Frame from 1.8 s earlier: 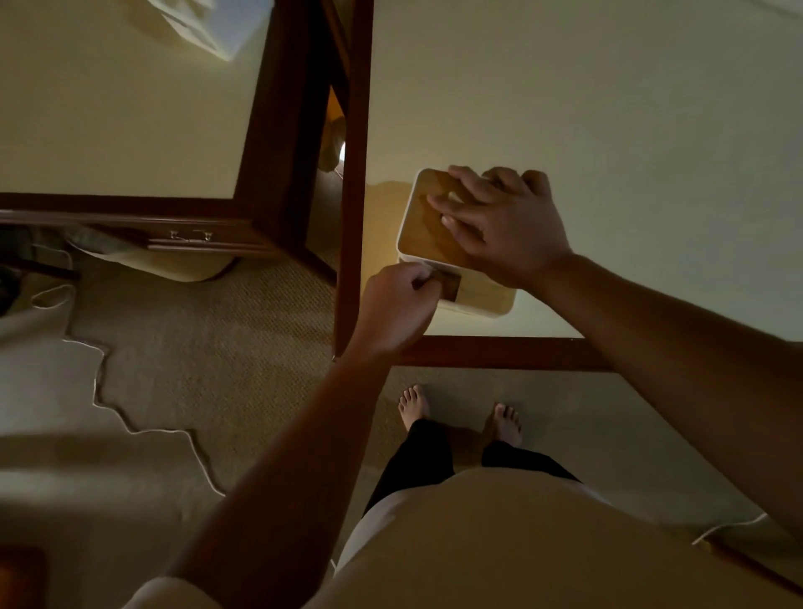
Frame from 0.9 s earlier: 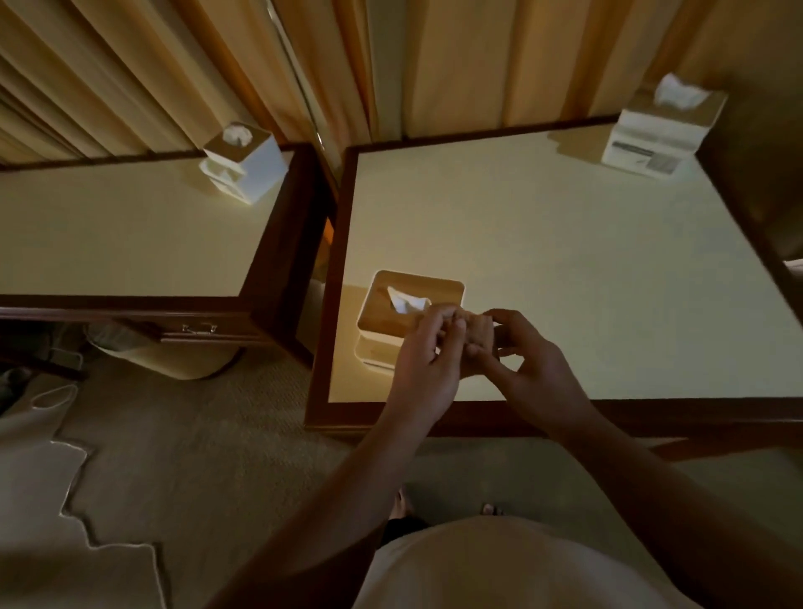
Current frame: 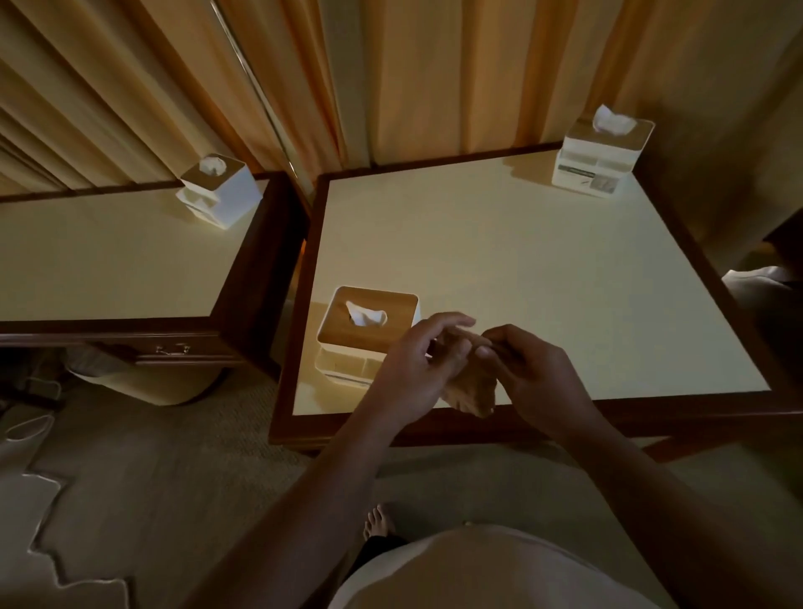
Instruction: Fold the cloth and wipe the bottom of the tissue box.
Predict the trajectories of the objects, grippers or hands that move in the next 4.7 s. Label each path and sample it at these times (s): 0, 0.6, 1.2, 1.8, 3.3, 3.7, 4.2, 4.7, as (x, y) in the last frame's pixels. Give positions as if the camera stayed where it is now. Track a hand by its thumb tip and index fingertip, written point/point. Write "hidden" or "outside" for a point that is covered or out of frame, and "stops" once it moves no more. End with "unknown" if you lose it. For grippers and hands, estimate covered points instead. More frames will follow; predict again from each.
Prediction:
brown cloth: (470, 374) (493, 320) (486, 378) (492, 382) stops
white tissue box with wooden lid: (368, 334) (368, 334) (368, 334) (368, 334) (368, 334) (368, 334) (368, 334) (360, 317)
left hand: (466, 337)/(476, 319) (460, 316)/(462, 311) (470, 388)/(479, 340) (463, 363)/(465, 340) (463, 353)/(458, 355) (478, 395)/(468, 357) (353, 340)/(344, 325) (321, 286)/(326, 278)
right hand: (479, 349)/(476, 347) (537, 316)/(527, 306) (496, 378)/(496, 347) (506, 361)/(511, 336) (512, 363)/(515, 342) (495, 394)/(495, 360) (397, 347)/(400, 321) (370, 311)/(377, 294)

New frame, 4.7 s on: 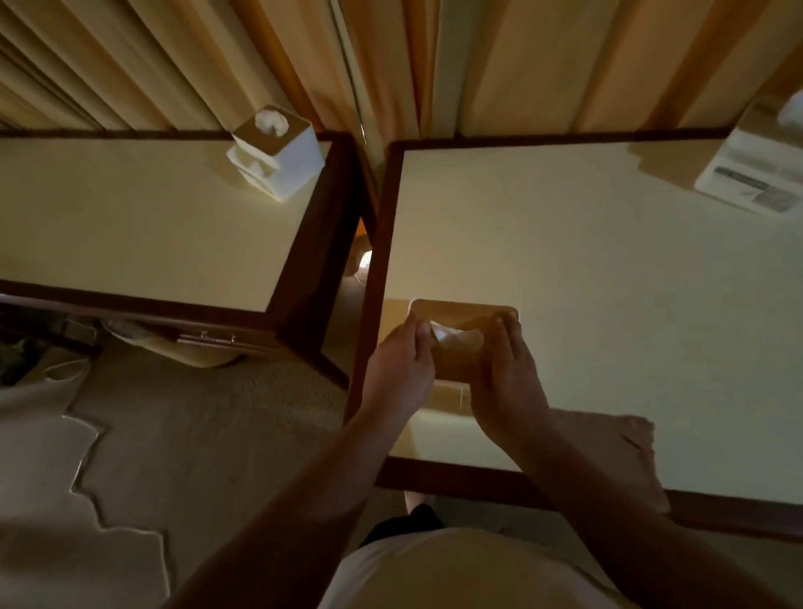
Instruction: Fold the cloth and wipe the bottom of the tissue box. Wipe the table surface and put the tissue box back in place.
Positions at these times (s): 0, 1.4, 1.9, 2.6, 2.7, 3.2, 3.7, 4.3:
brown cloth: (610, 455) (610, 455) (610, 455) (614, 450) (614, 455) (551, 424) (432, 331) (486, 310)
white tissue box with wooden lid: (457, 352) (430, 165) stops
left hand: (423, 320)/(423, 303) (401, 156)/(399, 149) (420, 213)/(413, 197) (621, 430)/(613, 401) (628, 445)/(612, 405) (572, 433)/(543, 388) (448, 333)/(417, 307) (497, 312)/(481, 281)
right hand: (479, 356)/(483, 327) (458, 159)/(446, 125) (463, 225)/(470, 203) (623, 464)/(613, 428) (626, 476)/(613, 425) (616, 468)/(616, 417) (561, 381)/(575, 353) (556, 305)/(567, 280)

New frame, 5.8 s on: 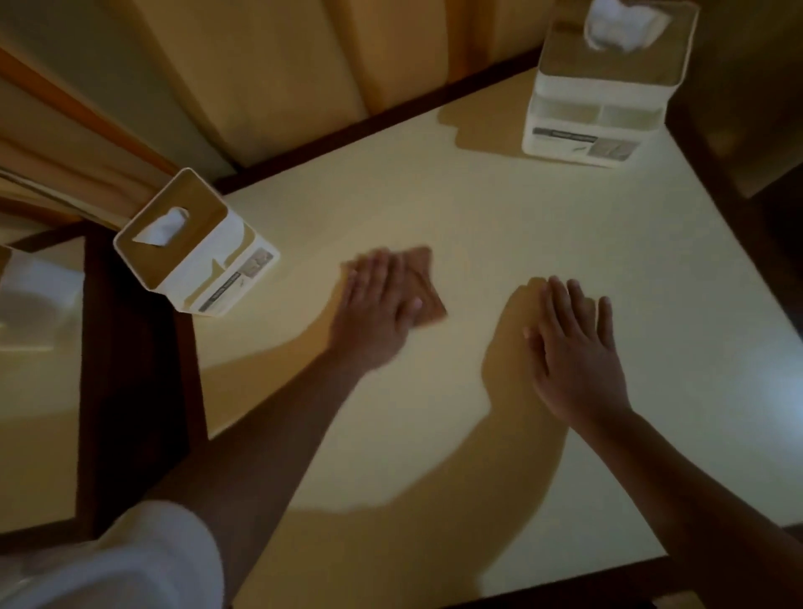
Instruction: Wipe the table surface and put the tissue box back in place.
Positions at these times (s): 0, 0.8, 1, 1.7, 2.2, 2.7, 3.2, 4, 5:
brown cloth: (404, 289) (637, 324) (654, 312) (540, 436) (439, 538) outside outside outside outside
left hand: (412, 303)/(393, 265) (669, 356)/(669, 284) (664, 330)/(653, 271) (549, 469)/(530, 406) (433, 605)/(415, 540) outside outside outside outside
right hand: (536, 330)/(552, 289) (682, 325)/(695, 279) (708, 354)/(719, 303) (583, 496)/(561, 443) outside/(464, 533) outside outside outside outside

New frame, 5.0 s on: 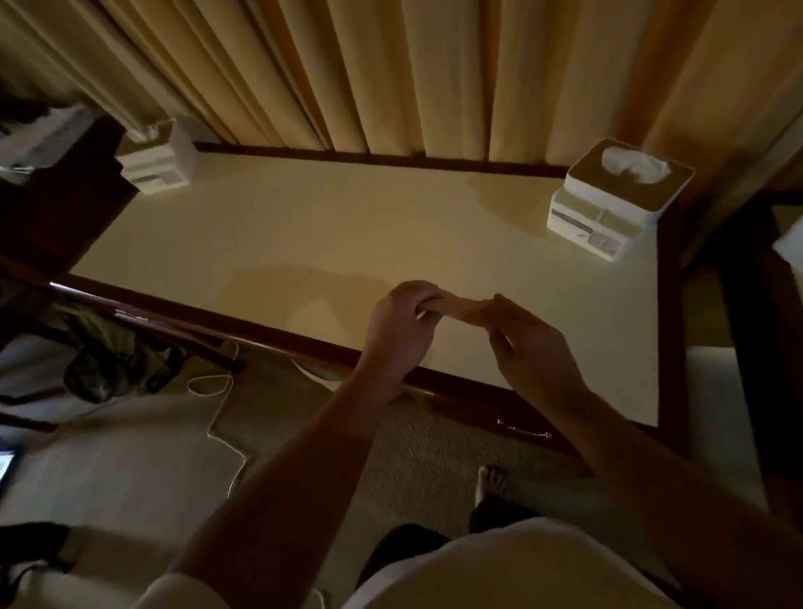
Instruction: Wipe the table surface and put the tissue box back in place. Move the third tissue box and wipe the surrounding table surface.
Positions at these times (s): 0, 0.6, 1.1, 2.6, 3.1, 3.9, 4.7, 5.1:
brown cloth: (459, 309) (454, 344) (448, 349) (439, 354) (439, 354) (439, 354) (445, 358) (494, 293)
white tissue box with wooden lid: (617, 198) (617, 198) (617, 198) (618, 193) (607, 226) (546, 340) (546, 339) (550, 335)
left hand: (434, 309)/(441, 292) (429, 353)/(437, 311) (423, 351)/(433, 309) (598, 161)/(587, 166) (573, 202)/(563, 201) (496, 335)/(487, 322) (454, 377)/(462, 342) (478, 281)/(504, 290)
right hand: (495, 330)/(481, 305) (445, 355)/(463, 327) (433, 358)/(464, 323) (643, 195)/(671, 177) (642, 228)/(671, 212) (574, 355)/(609, 339) (489, 371)/(517, 329) (503, 385)/(516, 327)

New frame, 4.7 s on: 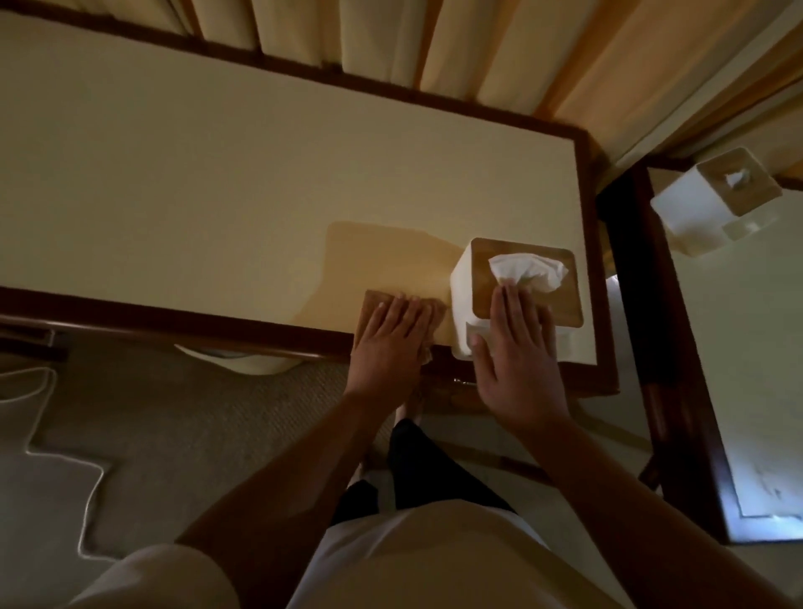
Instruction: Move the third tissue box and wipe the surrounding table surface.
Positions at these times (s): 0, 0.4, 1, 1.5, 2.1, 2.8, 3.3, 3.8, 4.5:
brown cloth: (401, 321) (464, 250) (452, 303) (452, 299) (456, 280) (425, 361) (399, 316) (447, 267) (436, 254)
white tissue box with wooden lid: (517, 296) (520, 295) (521, 295) (522, 292) (523, 294) (511, 318) (470, 319) (490, 290) (487, 285)
left hand: (424, 344)/(426, 305) (462, 238)/(478, 246) (468, 303)/(471, 290) (473, 316)/(466, 289) (461, 276)/(473, 264) (408, 334)/(411, 338) (393, 325)/(403, 305) (445, 280)/(463, 270) (442, 252)/(454, 255)
right hand: (477, 337)/(502, 289) (496, 350)/(499, 287) (500, 351)/(499, 284) (494, 355)/(498, 287) (495, 356)/(499, 287) (476, 339)/(504, 322) (517, 370)/(510, 343) (478, 314)/(518, 276) (480, 315)/(517, 275)

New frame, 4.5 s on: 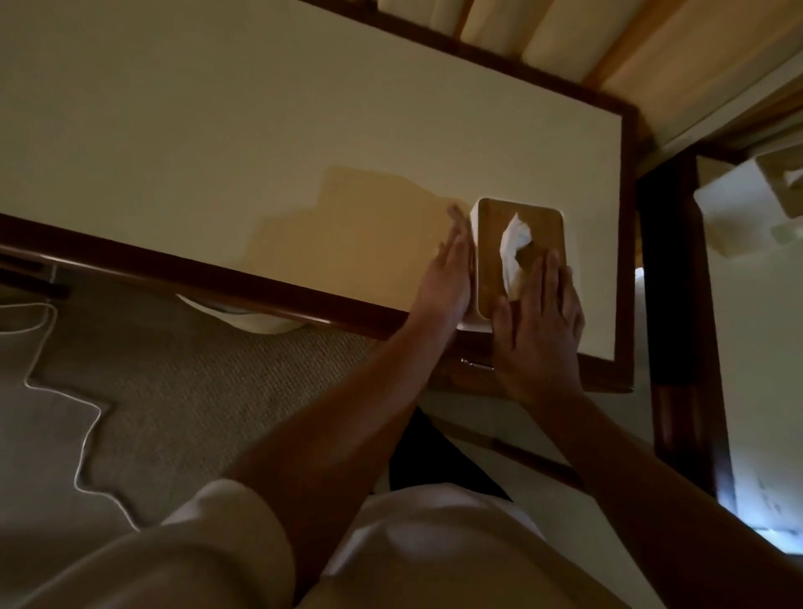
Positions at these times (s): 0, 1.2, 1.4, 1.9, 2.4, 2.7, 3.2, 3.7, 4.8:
brown cloth: (458, 226) (460, 275) (442, 358) (396, 307) (419, 286) (450, 252) (450, 224) (459, 216) (403, 287)
white tissue box with wooden lid: (516, 264) (511, 260) (501, 264) (488, 279) (517, 273) (522, 276) (521, 275) (519, 277) (510, 290)
left hand: (468, 223)/(478, 228) (460, 282)/(483, 296) (414, 327)/(436, 332) (418, 310)/(401, 286) (418, 286)/(430, 265) (472, 251)/(473, 242) (463, 215)/(479, 239) (460, 211)/(486, 240) (397, 286)/(419, 279)
right hand: (501, 295)/(545, 256) (496, 295)/(541, 254) (494, 297)/(536, 257) (482, 323)/(516, 244) (479, 286)/(505, 241) (483, 303)/(502, 252) (485, 298)/(503, 249) (486, 299)/(500, 249) (496, 318)/(507, 265)

